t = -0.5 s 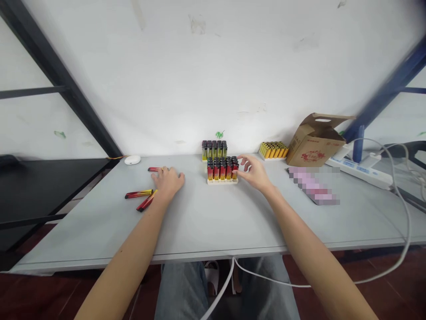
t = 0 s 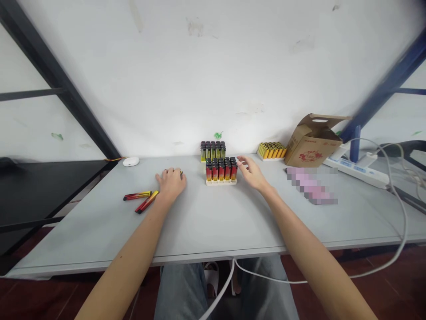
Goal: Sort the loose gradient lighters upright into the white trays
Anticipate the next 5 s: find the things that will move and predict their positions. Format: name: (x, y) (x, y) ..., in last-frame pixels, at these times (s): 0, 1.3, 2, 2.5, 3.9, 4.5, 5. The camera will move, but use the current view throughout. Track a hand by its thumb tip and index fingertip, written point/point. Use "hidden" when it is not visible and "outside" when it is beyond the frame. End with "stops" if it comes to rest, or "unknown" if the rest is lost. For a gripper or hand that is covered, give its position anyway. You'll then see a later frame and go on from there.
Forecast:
red-yellow gradient lighter: hidden (191, 167) (191, 171) (192, 171) (203, 178) (208, 175) (214, 180)
left hand: (183, 175)/(182, 174) (194, 160)/(192, 163) (187, 156)/(195, 168) (191, 164)/(194, 171) (201, 168)/(205, 176) (209, 170)/(215, 174) (220, 181)/(224, 182)
right hand: (238, 162)/(236, 159) (238, 174)/(239, 169) (240, 169)/(236, 171) (241, 170)/(236, 171) (240, 170)/(236, 170) (251, 157)/(244, 156) (223, 174)/(220, 171)

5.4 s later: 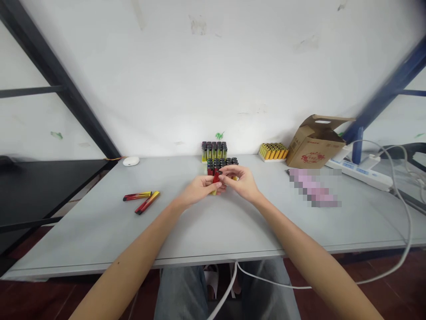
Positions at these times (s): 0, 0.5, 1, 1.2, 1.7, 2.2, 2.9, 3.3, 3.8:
red-yellow gradient lighter: (216, 181) (223, 173) (221, 176) (221, 176) (218, 176) (218, 176) (216, 175) (216, 175) hidden
red-yellow gradient lighter: (148, 203) (148, 203) (148, 203) (148, 203) (149, 194) (191, 180) (191, 179) (189, 170) (207, 177)
red-yellow gradient lighter: (137, 196) (137, 196) (137, 196) (137, 196) (136, 196) (179, 175) (190, 172) stops
left hand: (222, 184)/(225, 184) (187, 164)/(189, 165) (192, 177)/(186, 169) (189, 176)/(180, 170) (170, 194)/(159, 186) (197, 180)/(194, 174) (189, 182)/(185, 180) (192, 171)/(188, 168) (208, 177)/(203, 171)
right hand: (221, 176)/(221, 171) (227, 171)/(226, 168) (223, 176)/(221, 173) (225, 174)/(221, 171) (221, 175)/(218, 173) (222, 173)/(218, 171) (235, 167)/(232, 162) (236, 166)/(233, 163) (217, 184)/(215, 174)

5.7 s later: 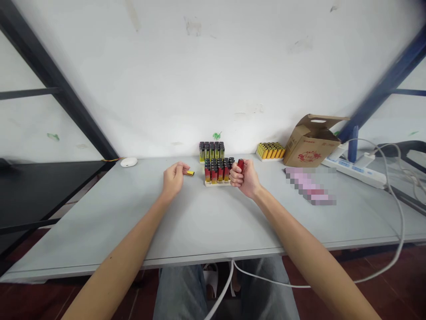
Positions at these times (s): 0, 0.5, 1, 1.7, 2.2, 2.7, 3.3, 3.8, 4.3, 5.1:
red-yellow gradient lighter: (240, 169) (237, 171) (236, 170) (235, 172) (232, 167) (222, 175) (221, 175) (221, 175) hidden hidden
red-yellow gradient lighter: (188, 172) (189, 173) (189, 172) (189, 173) (188, 172) (187, 173) (187, 173) (186, 169) (195, 169) (230, 169)
left hand: (181, 163)/(188, 170) (190, 170)/(192, 173) (190, 171)/(191, 174) (191, 173)/(192, 174) (189, 173)/(191, 172) (185, 177)/(187, 170) (183, 176)/(182, 174) (186, 171)/(185, 170) (197, 168)/(194, 164) (182, 165)/(186, 161)
right hand: (238, 160)/(241, 170) (236, 162)/(239, 173) (236, 160)/(237, 173) (234, 162)/(236, 174) (233, 161)/(228, 163) (222, 176)/(217, 170) (224, 177)/(220, 170) (227, 173)/(225, 163) (225, 175)/(222, 166) (227, 167)/(224, 169)

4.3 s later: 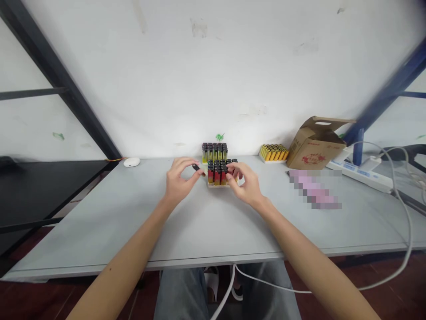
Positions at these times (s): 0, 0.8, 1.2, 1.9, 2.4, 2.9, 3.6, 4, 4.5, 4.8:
red-yellow gradient lighter: (199, 171) (235, 171) (239, 170) (241, 172) (239, 174) (242, 169) (232, 175) (231, 176) hidden hidden
left hand: (201, 170)/(198, 165) (186, 166)/(190, 162) (184, 166)/(184, 160) (187, 169)/(191, 167) (189, 169)/(193, 168) (190, 169)/(194, 169) (193, 172)/(196, 173) (193, 172)/(196, 173) (204, 181)/(203, 172) (208, 189)/(208, 175)
right hand: (229, 176)/(226, 168) (231, 169)/(228, 170) (239, 163)/(236, 171) (240, 163)/(243, 175) (239, 164)/(241, 177) (248, 156)/(239, 169) (233, 173)/(233, 168) (233, 178)/(231, 173) (229, 183)/(237, 155) (229, 189)/(229, 173)

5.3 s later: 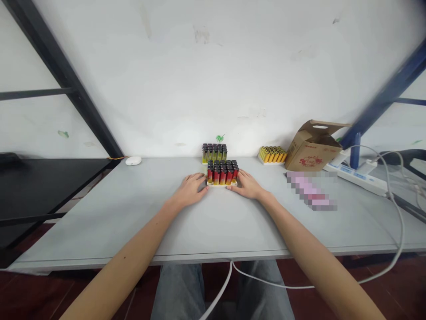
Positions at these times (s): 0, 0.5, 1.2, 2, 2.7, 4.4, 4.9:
white tray of red-yellow lighters: (222, 174) (223, 174) (222, 174) (222, 173) (222, 173) (223, 174) (236, 171)
left hand: (207, 187)/(211, 178) (208, 187)/(213, 180) (208, 187)/(211, 182) (209, 182)/(212, 167) (208, 182)/(212, 170) (207, 182)/(209, 180) (207, 182)/(208, 180)

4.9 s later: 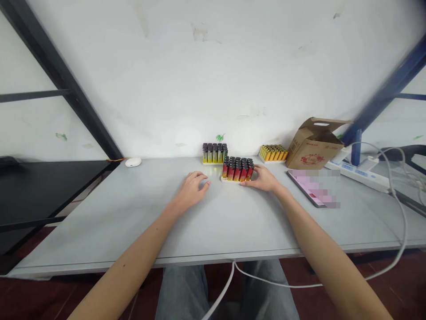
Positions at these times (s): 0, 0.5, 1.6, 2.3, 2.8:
white tray of red-yellow lighters: (238, 171) hidden (243, 163) (243, 161) (243, 155)

